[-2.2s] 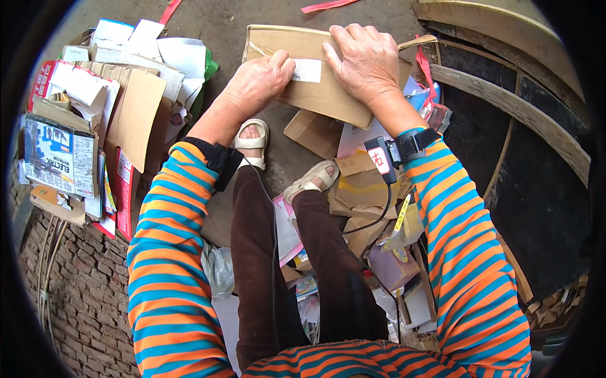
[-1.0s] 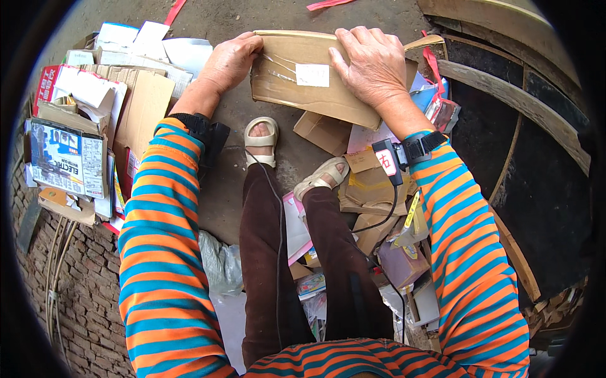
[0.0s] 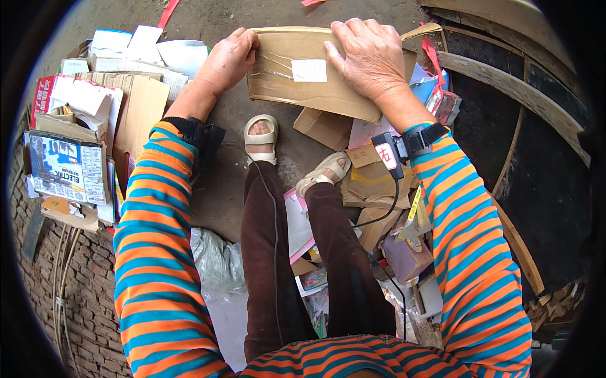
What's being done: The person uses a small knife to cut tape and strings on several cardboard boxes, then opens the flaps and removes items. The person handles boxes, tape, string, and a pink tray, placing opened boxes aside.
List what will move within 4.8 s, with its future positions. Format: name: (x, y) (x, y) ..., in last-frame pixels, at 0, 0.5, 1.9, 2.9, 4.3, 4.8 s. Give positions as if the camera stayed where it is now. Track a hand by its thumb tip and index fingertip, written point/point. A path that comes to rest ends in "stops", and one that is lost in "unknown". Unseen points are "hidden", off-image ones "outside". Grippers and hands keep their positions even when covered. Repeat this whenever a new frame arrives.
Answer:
strip of clear packing tape: (273, 66) (276, 63) (281, 70) (285, 71) (299, 78) (306, 80)
left hand: (251, 48)/(253, 44) (252, 49)/(249, 44) (257, 54)/(261, 49) (273, 70)/(267, 60) (289, 73)/(279, 70) (296, 79)/(285, 73)
right hand: (333, 45)/(340, 29) (334, 42)/(341, 27) (338, 43)/(352, 38) (335, 45)/(348, 38) (333, 47)/(345, 37) (331, 49)/(342, 38)

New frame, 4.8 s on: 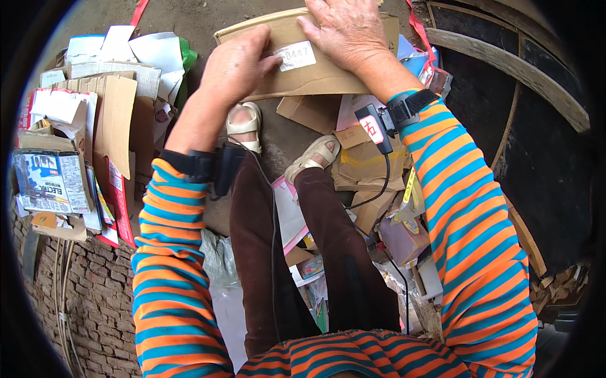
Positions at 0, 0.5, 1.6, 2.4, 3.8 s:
brown cardboard box: (301, 55) (304, 54) (310, 52) (305, 67) (349, 82)
strip of clear packing tape: (282, 59) (284, 57) (297, 57) (224, 94) (239, 112)
left hand: (272, 59)/(259, 54) (275, 57)/(266, 54) (288, 77)/(285, 76) (216, 102)/(212, 96) (192, 147)/(195, 145)
right hand: (307, 22)/(319, 10) (307, 19)/(317, 7) (312, 15)/(321, 9) (310, 35)/(315, 15) (430, 50)/(424, 43)

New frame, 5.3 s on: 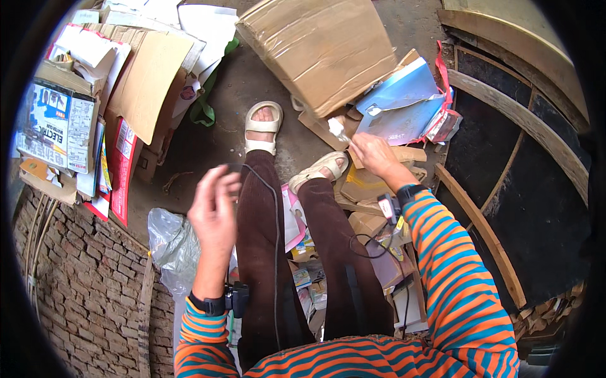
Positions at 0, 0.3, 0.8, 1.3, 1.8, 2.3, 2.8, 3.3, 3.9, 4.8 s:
brown cardboard box: (320, 49) (327, 55) (325, 69) (337, 108) (338, 103) (334, 97) (332, 87) (343, 89) (330, 83) (324, 75)
strip of clear packing tape: (338, 130) (366, 142) hidden hidden hidden hidden hidden hidden hidden hidden
left hand: (232, 182)/(230, 160) (260, 87)/(245, 47) (268, 70)/(259, 48) (264, 152)/(252, 122) (304, 60)/(287, 34) (306, 88)/(281, 33) (319, 89)/(278, 38) (324, 102)/(318, 40) (325, 92)/(293, 60) (327, 99)/(280, 71)
right hand: (350, 142)/(356, 144) (387, 153)/(382, 152) (373, 116)/(371, 109) (381, 155)/(383, 141) (396, 123)/(415, 102) (346, 98)/(363, 62) (347, 91)/(363, 55) (365, 123)/(391, 87) (358, 93)/(368, 79) (354, 93)/(371, 87)

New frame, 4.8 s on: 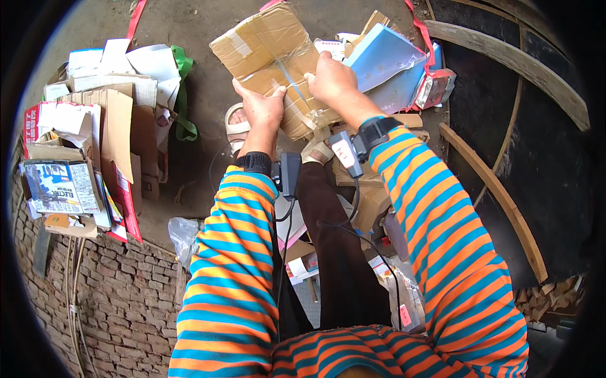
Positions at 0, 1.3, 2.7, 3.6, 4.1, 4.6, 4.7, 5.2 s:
brown cardboard box: (275, 68) (273, 62) (276, 63) (277, 52) (278, 57) (275, 65) (274, 67) (279, 69)
left hand: (283, 91)/(231, 79) (283, 89)/(234, 81) (286, 94)/(240, 81) (282, 71)/(236, 43) (266, 63)/(228, 32) (258, 71)/(223, 31) (260, 72)/(224, 33) (270, 39)/(286, 7)
right hand: (307, 77)/(326, 65) (303, 84)/(327, 43) (315, 67)/(327, 53) (312, 64)/(312, 42) (306, 65)/(306, 39) (308, 67)/(302, 43) (308, 68)/(302, 44) (297, 63)/(304, 41)

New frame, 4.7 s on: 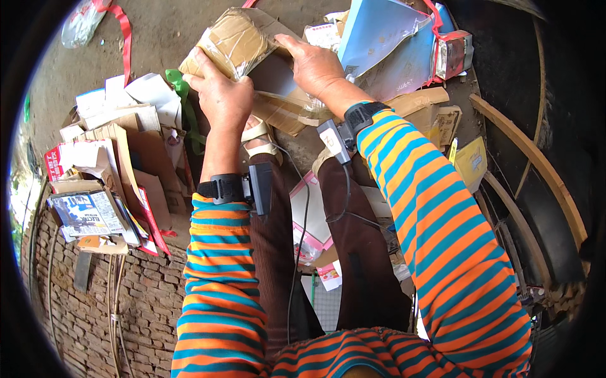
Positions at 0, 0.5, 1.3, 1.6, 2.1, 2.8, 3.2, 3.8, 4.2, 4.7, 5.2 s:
brown cardboard box: (256, 66) (261, 68) (261, 66) (259, 71) (261, 74) (275, 76) (281, 65) (269, 71) (265, 70) (272, 66) (280, 67)
left hand: (240, 76)/(192, 50) (241, 40)/(245, 4) (276, 86)/(234, 74) (278, 91)/(233, 84) (273, 87)/(231, 83) (300, 114)/(280, 108) (283, 103)/(264, 94) (269, 91)/(260, 92) (263, 91)/(259, 95) (280, 89)/(279, 102) (299, 96)/(290, 103)
right hand: (295, 58)/(279, 35) (280, 56)/(281, 32) (306, 91)/(301, 79) (311, 96)/(311, 90) (304, 92)/(303, 93) (324, 118)/(327, 115) (304, 124)/(305, 122) (299, 133)/(295, 115) (276, 96)/(284, 93) (284, 88)/(289, 87) (296, 88)/(292, 84)

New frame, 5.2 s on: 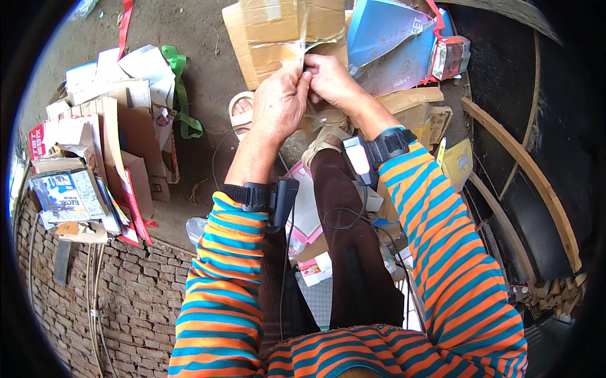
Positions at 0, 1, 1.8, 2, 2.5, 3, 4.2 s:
brown cardboard box: (289, 47) (294, 56) (290, 55) (293, 59) (290, 76) (275, 96) (302, 87)
left hand: (307, 76)/(296, 84) (275, 55)/(256, 27) (267, 49)/(257, 19) (266, 48)/(251, 16) (254, 58)/(235, 35) (298, 60)/(291, 52) (328, 33)/(319, 29)
right hand: (301, 70)/(297, 67) (294, 66)/(283, 77) (286, 88)/(278, 107) (289, 95)/(277, 114) (293, 108)/(289, 121) (314, 35)/(304, 40) (351, 43)/(348, 45)

